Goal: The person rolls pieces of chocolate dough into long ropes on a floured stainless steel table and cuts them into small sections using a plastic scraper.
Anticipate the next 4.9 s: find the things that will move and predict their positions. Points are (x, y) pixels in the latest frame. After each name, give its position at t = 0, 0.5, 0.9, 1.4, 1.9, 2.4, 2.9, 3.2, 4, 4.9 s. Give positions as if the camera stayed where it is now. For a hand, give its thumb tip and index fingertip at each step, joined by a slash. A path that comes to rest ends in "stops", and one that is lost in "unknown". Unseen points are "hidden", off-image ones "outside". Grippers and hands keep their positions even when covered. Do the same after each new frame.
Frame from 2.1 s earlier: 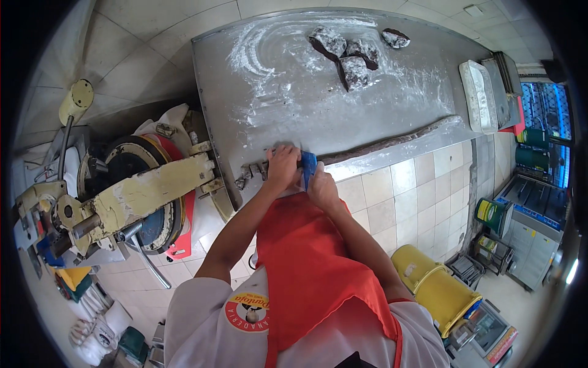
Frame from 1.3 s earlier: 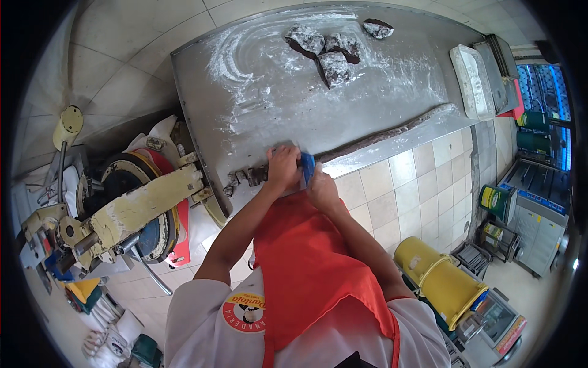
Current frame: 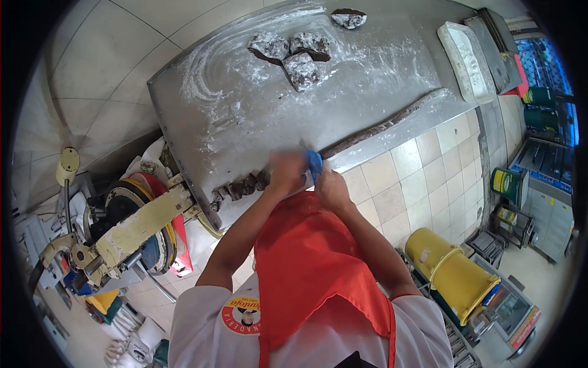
blue plastic dough scraper: (314, 163) (328, 154) (334, 153) (341, 144) (348, 144) (353, 140) (359, 136) (368, 133) (383, 124) (395, 122)
long chocolate dough rope: (379, 128) (385, 125) (388, 123) (392, 121) (397, 118) (401, 115) (403, 111) (406, 111) (412, 107) (417, 104)
left hand: (303, 170)/(301, 162) (314, 166)/(312, 152) (321, 171)/(321, 159) (330, 156)/(327, 146) (338, 157)/(335, 145) (343, 150)/(342, 137) (350, 142)/(346, 130) (356, 144)/(355, 135) (368, 137)/(365, 125) (383, 131)/(382, 120)
right hand: (318, 177)/(323, 168) (334, 170)/(337, 163) (341, 167)/(344, 161) (349, 159)/(350, 153) (356, 158)/(358, 153) (359, 154)/(362, 150) (369, 149)/(370, 144) (376, 149)/(378, 144) (391, 134)/(389, 134) (402, 135)/(401, 134)

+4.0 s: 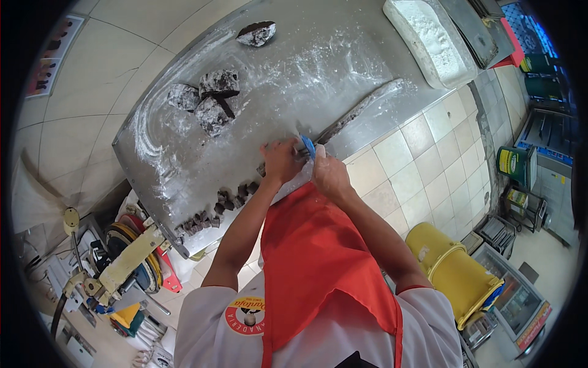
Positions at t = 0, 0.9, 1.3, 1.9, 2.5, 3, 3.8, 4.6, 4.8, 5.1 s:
blue plastic dough scraper: (309, 146) (325, 140) (335, 136) (337, 128) (353, 115) (365, 113) (375, 101) (380, 96) (383, 93) (385, 86)
long chocolate dough rope: (354, 112) (359, 108) (364, 103) (366, 100) (373, 97) (377, 95) (382, 92) (385, 93) (384, 93) (388, 89)
left hand: (302, 160)/(298, 148) (318, 150)/(315, 139) (327, 148)/(320, 134) (330, 140)/(326, 126) (339, 132)/(334, 120) (353, 134)/(347, 123) (366, 121)/(358, 110) (370, 112)/(366, 102) (371, 107)/(366, 97) (372, 98)/(366, 88)
right hand: (318, 157)/(320, 155) (335, 154)/(336, 151) (344, 143)/(345, 150) (345, 134)/(347, 140) (364, 130)/(362, 126) (375, 127)/(374, 121) (385, 114)/(384, 113) (390, 111)/(388, 109) (391, 108)/(391, 102) (395, 103)/(392, 100)

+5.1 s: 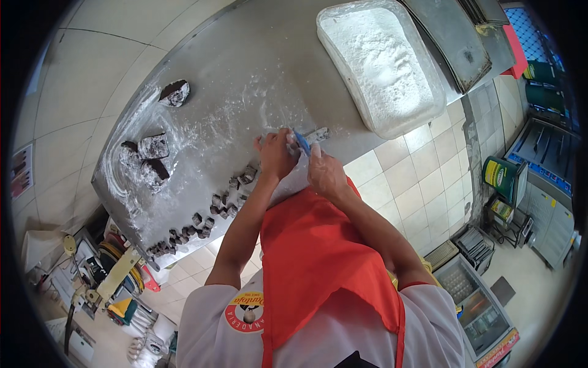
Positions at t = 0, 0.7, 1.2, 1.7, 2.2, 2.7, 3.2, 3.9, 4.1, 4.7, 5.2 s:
blue plastic dough scraper: (302, 143) (317, 139) (326, 137) (348, 134) (337, 137) (329, 132) stops
bunch of small cut chocolate dough pieces: (217, 206) (217, 206) (217, 206) (217, 206) (217, 206) (217, 206) (244, 184) (214, 217) (229, 179) (188, 215) (229, 141)
left hand: (295, 149)/(290, 137) (309, 146)/(305, 133) (316, 143)/(315, 130) (323, 140)/(324, 123) (248, 122)/(256, 124) (213, 172)/(217, 169) (226, 212)/(227, 203) (214, 230)/(202, 240) (218, 189)/(201, 196) (163, 262)/(148, 262) (189, 212)/(167, 202)
right hand: (313, 160)/(314, 154) (326, 155)/(328, 149) (334, 153)/(336, 148) (351, 147)/(358, 138) (340, 146)/(346, 133) (342, 133)/(351, 112) (310, 166)/(328, 138) (267, 200)/(260, 188) (262, 175)/(257, 170) (202, 256)/(199, 251) (196, 188)/(193, 179)

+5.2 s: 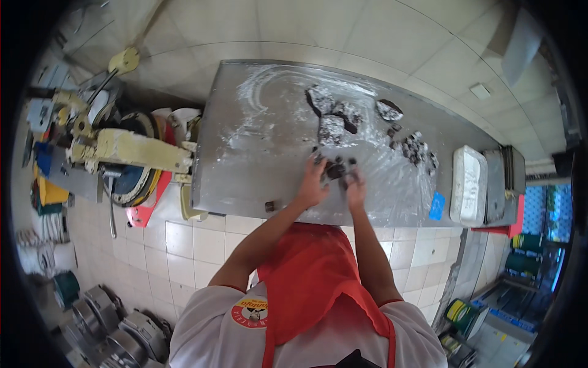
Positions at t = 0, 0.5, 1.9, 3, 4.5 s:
floured chocolate dough portion: (331, 130) (331, 130) (304, 136) (268, 181) (352, 206)
bunch of small cut chocolate dough pieces: (334, 169) (412, 144) stops
left hand: (321, 186)/(318, 160) (309, 203)/(304, 171) (288, 125)/(295, 129) (277, 193)/(269, 178) (350, 218)/(352, 202)
right hand: (346, 175)/(347, 167) (329, 209)/(324, 206) (464, 198)/(464, 195) (307, 199)/(309, 181) (343, 221)/(347, 207)

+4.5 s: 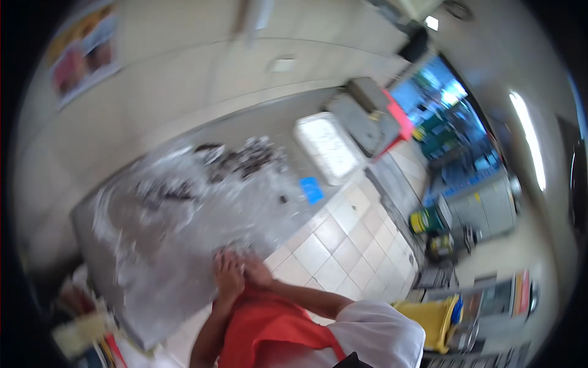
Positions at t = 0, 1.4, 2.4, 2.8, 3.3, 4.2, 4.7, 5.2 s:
floured chocolate dough portion: (235, 257) (202, 252) (191, 246) (211, 271) (201, 267) (215, 278) (202, 245) (205, 271)
left hand: (242, 266)/(233, 252) (198, 248)/(176, 242) (172, 249)/(156, 237) (198, 280)/(172, 273) (189, 290)/(177, 274) (213, 293)/(200, 277) (195, 236)/(178, 223) (189, 294)/(181, 276)
right hand: (241, 271)/(234, 258) (202, 246)/(203, 227) (193, 229)/(198, 207) (233, 266)/(229, 246) (231, 253)/(223, 236) (241, 277)/(241, 256) (212, 215)/(211, 196) (221, 271)/(209, 260)

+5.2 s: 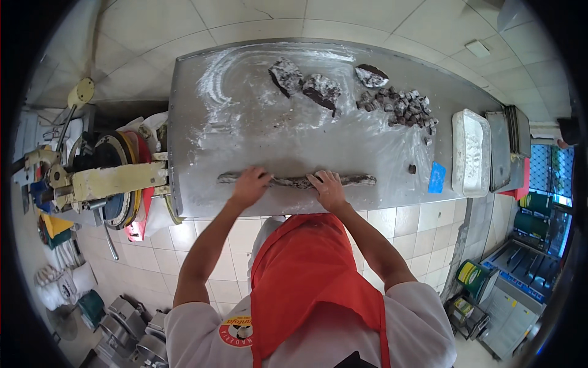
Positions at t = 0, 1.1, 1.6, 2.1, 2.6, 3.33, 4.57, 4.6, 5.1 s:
floured chocolate dough portion: (296, 182) (295, 187) (300, 186) (298, 189) (294, 187) (299, 185) (306, 170) (306, 174) (295, 156)
left hand: (265, 194)/(269, 173) (288, 199)/(280, 175) (279, 192)/(259, 182) (256, 202)/(236, 199) (256, 199)/(246, 182) (282, 202)/(282, 180) (350, 169)/(341, 146) (352, 181)/(344, 157) (267, 138)/(253, 119)
right hand: (312, 193)/(308, 175) (352, 179)/(371, 168) (465, 170)/(466, 168) (467, 165)/(469, 162) (310, 176)/(302, 168) (322, 204)/(324, 186) (363, 166)/(366, 146) (364, 177)/(365, 158) (283, 149)/(295, 126)

